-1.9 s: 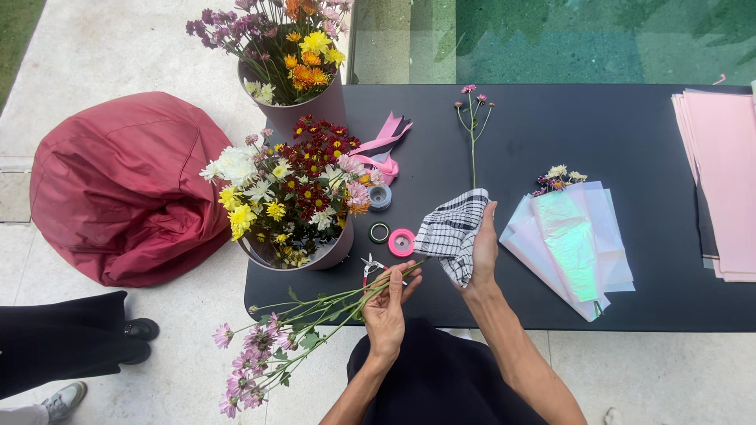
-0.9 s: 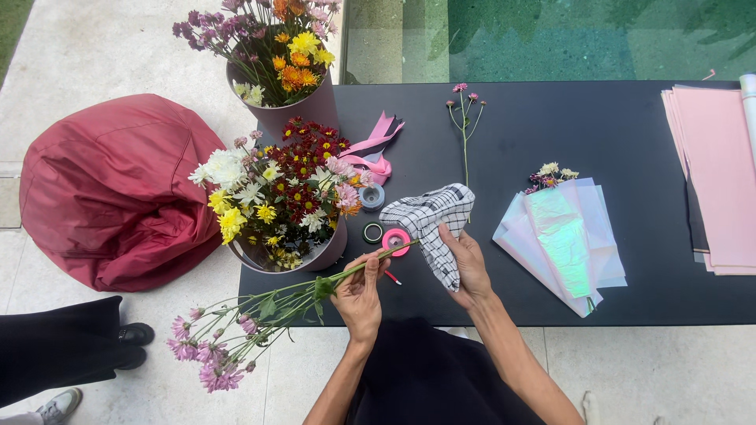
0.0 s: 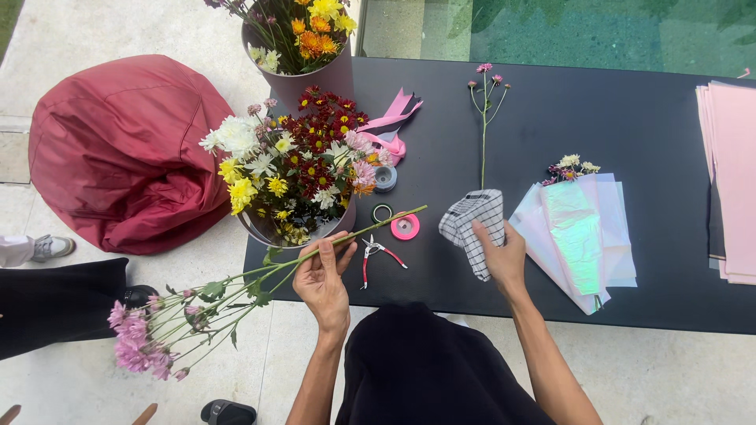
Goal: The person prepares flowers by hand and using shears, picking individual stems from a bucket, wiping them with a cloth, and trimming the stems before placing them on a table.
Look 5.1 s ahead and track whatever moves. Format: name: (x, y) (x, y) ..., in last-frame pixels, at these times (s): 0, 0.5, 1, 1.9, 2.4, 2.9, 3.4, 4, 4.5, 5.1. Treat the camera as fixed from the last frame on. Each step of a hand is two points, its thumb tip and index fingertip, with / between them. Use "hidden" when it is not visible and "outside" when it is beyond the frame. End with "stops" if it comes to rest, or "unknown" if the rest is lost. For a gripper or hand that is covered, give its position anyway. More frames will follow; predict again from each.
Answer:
black and white checkered cloth: (474, 227) (434, 255) stops
red-handled shears: (377, 255) (377, 255) (341, 246) (430, 223) (435, 236) (454, 243) (455, 243) (455, 244) (405, 280) (387, 275)
pink-purple chrysanthemum stem: (260, 276) (242, 288) (239, 274) (279, 267) (285, 273) (287, 273) (293, 271) (290, 274) (234, 265) (386, 158)
left hand: (326, 242)/(336, 237) (315, 248)/(324, 244) (313, 241)/(322, 239) (348, 242)/(356, 241) (357, 248)/(365, 248) (358, 248)/(367, 249) (360, 247)/(369, 248) (361, 247)/(370, 249) (352, 251)/(359, 249) (407, 247)/(414, 237)
right hand: (477, 222)/(480, 230) (360, 277)/(384, 251) (356, 273)/(377, 249) (419, 248)/(423, 241) (430, 244)/(432, 246) (434, 248)/(438, 250) (443, 239)/(440, 251) (441, 240)/(444, 274) (399, 293)/(411, 274) (376, 277)/(381, 268)

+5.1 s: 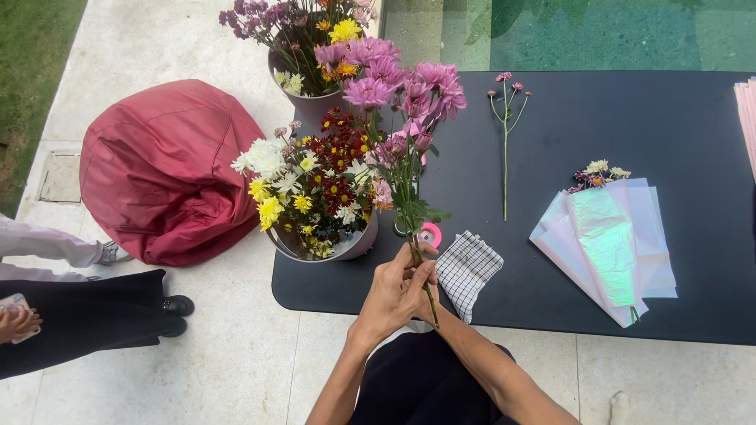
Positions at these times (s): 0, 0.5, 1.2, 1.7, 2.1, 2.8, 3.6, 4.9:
red-handled shears: (411, 286) (396, 281) stops
pink-purple chrysanthemum stem: (409, 177) (447, 157) (523, 129) (504, 140) (495, 145) stops
left hand: (431, 262)/(439, 252) (455, 229)/(458, 224) (485, 248)/(478, 230) (464, 306)/(465, 284) (437, 298)/(436, 279) (339, 273)/(337, 269) (314, 208)/(304, 194) (240, 293)/(251, 288)
right hand: (401, 289)/(406, 280) (404, 274)/(405, 260) (510, 207)/(510, 205) (504, 200)/(506, 207) (501, 198)/(516, 194) (396, 265)/(399, 255) (414, 273)/(415, 268) (353, 248)/(344, 246)

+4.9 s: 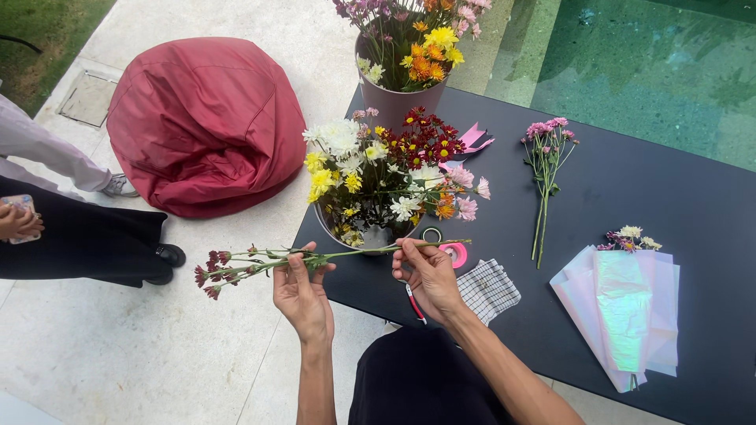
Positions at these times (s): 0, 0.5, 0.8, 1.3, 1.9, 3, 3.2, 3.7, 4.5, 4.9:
black and white checkered cloth: (487, 292) (487, 292) (487, 292) (487, 292) (487, 292) (487, 292) (487, 292) (484, 288) (520, 259) (532, 266)
dark red chrysanthemum stem: (313, 256) (338, 267) (297, 321) (302, 323) (301, 317) (297, 318) (294, 318) (310, 321) (401, 296) (397, 292)
left hand: (292, 257)/(301, 255) (378, 252)/(380, 242) (323, 286)/(328, 277) (337, 274)/(341, 266) (334, 269)/(340, 263) (331, 272)/(335, 262) (327, 274)/(332, 267) (329, 300)/(338, 292) (457, 278)/(463, 276) (453, 279)/(458, 279)
right hand: (404, 244)/(395, 239) (417, 241)/(408, 241) (393, 276)/(398, 253) (361, 278)/(375, 232) (353, 284)/(365, 233) (356, 281)/(372, 235) (369, 281)/(382, 239) (463, 308)/(473, 293) (532, 263)/(533, 258) (547, 265)/(543, 262)

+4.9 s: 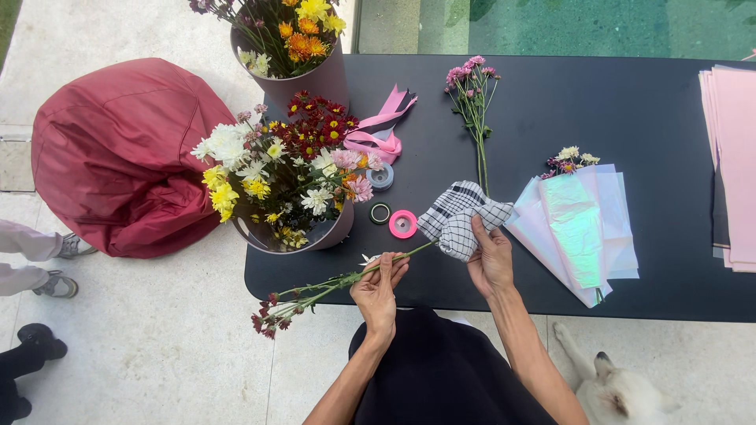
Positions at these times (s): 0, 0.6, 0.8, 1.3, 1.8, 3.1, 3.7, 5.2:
black and white checkered cloth: (463, 220) (447, 241) (443, 242) (422, 272) (418, 279) (462, 257) stops
red-handled shears: (371, 262) (371, 262) (371, 262) (371, 262) (371, 262) (373, 265) (422, 241) (437, 237)
dark red chrysanthemum stem: (337, 283) (306, 248) (306, 214) (312, 176) (301, 157) (200, 281) (266, 259) (294, 253)
left hand: (388, 255)/(395, 253) (369, 236)/(376, 233) (382, 236)/(386, 227) (389, 228)/(391, 219) (379, 224)/(381, 215) (268, 257)/(275, 250) (326, 245)/(329, 241) (356, 239)/(360, 236)
right hand: (476, 215)/(474, 212) (450, 237)/(451, 227) (443, 238)/(445, 229) (422, 273)/(411, 252) (416, 277)/(407, 262) (372, 288)/(388, 255) (400, 256)/(402, 236) (426, 237)/(421, 243)

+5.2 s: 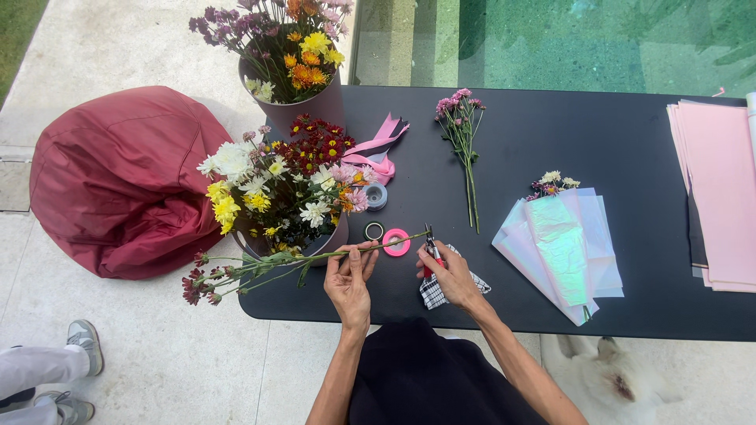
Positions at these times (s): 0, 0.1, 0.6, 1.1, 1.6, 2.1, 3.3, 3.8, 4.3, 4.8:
red-handled shears: (431, 250) (430, 251) (426, 254) (394, 289) (382, 279) stops
dark red chrysanthemum stem: (295, 262) (294, 263) (288, 265) (242, 251) (246, 258) (333, 203) (469, 149) stops
left hand: (355, 250)/(358, 247) (354, 251)/(358, 248) (348, 253)/(351, 249) (329, 257)/(330, 243) (323, 269)/(325, 260) (385, 254)/(386, 241) (451, 314)/(449, 289) (450, 316)/(450, 290) (441, 282)/(439, 265) (314, 242)/(316, 238)
right hand: (421, 250)/(417, 257) (421, 251)/(416, 259) (417, 253)/(417, 273) (392, 299)/(402, 275) (368, 294)/(383, 264) (412, 260)/(404, 262) (472, 205)/(470, 216) (469, 204)/(473, 210) (453, 218)/(457, 220) (425, 273)/(426, 271)

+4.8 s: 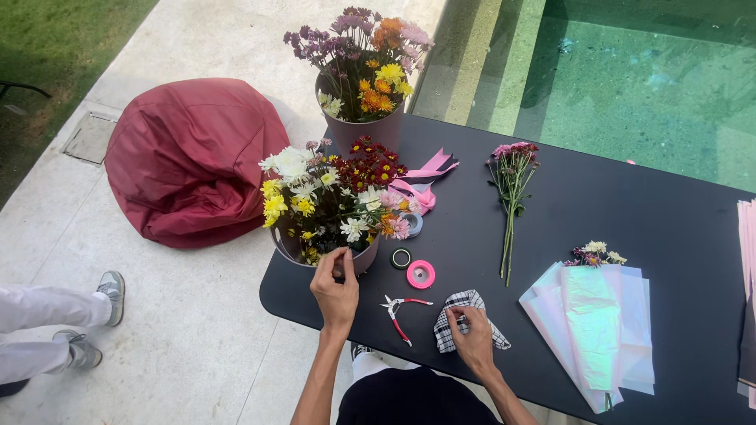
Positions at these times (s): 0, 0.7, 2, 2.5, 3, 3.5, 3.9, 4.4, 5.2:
pale pink chrysanthemum stem: (393, 209) (345, 209) (212, 307) (204, 323) (199, 329) (204, 324) (203, 324) (206, 320) (163, 317)
left hand: (349, 256)/(351, 252) (331, 215)/(331, 203) (258, 275)/(278, 268) (255, 281)/(274, 274) (252, 282)/(272, 273) (256, 281)/(274, 272) (257, 279)/(275, 271) (258, 278)/(278, 271) (205, 286)/(230, 277)
right hand: (447, 312)/(448, 311) (409, 316)/(415, 309) (275, 302)/(285, 252) (274, 304)/(275, 260) (280, 302)/(277, 264) (285, 298)/(286, 256) (289, 296)/(291, 256) (293, 297)/(293, 254) (384, 337)/(410, 293)

